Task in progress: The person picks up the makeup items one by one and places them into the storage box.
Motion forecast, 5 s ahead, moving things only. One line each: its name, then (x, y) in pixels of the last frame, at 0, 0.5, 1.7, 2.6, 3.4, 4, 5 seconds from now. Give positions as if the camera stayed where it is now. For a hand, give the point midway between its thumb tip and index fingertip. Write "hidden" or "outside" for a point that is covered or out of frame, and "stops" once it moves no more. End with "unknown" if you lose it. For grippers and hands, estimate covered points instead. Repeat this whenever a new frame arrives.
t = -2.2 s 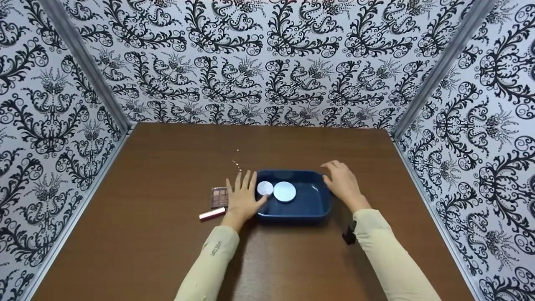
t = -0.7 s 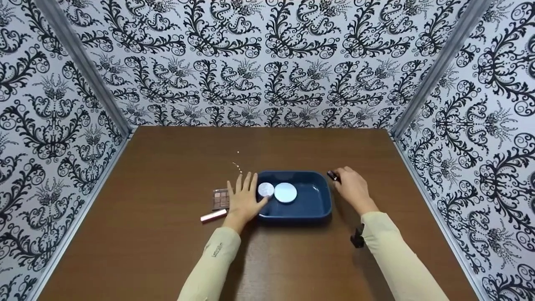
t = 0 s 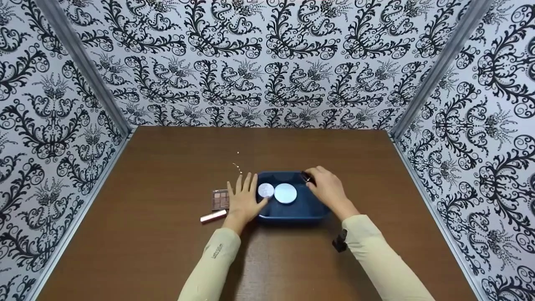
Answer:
black lipstick tube: (308, 177) (286, 192) (278, 207) (280, 211) stops
right hand: (307, 181) (288, 197) (280, 212) (305, 188) (310, 190) stops

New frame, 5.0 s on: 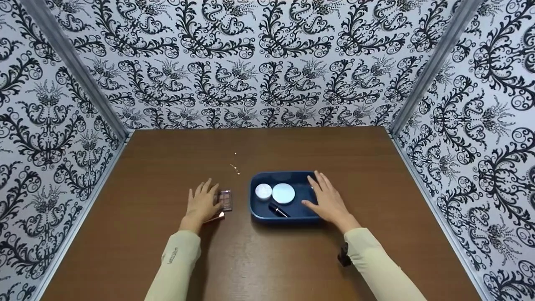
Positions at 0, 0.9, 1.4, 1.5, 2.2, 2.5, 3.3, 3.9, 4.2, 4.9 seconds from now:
square eyeshadow palette: (223, 201) (223, 200) (225, 197) (225, 195) (238, 183) (251, 182) (291, 192) (305, 197) stops
left hand: (222, 196) (219, 204) (220, 200) (220, 198) (233, 188) (246, 187) (286, 195) (300, 199) (303, 198) (297, 190)

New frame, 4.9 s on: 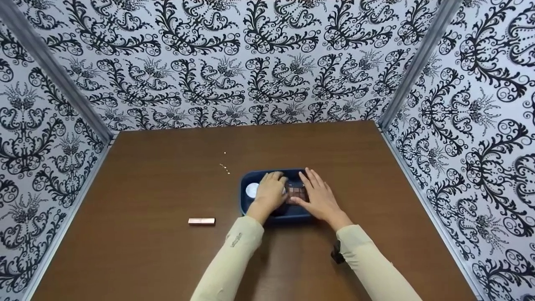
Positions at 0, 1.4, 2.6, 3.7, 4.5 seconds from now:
shiny pink lip gloss tube: (201, 222) (201, 222) (216, 207) (279, 202) (285, 208)
left hand: (288, 188) (207, 201) (216, 210) (279, 204) (283, 207)

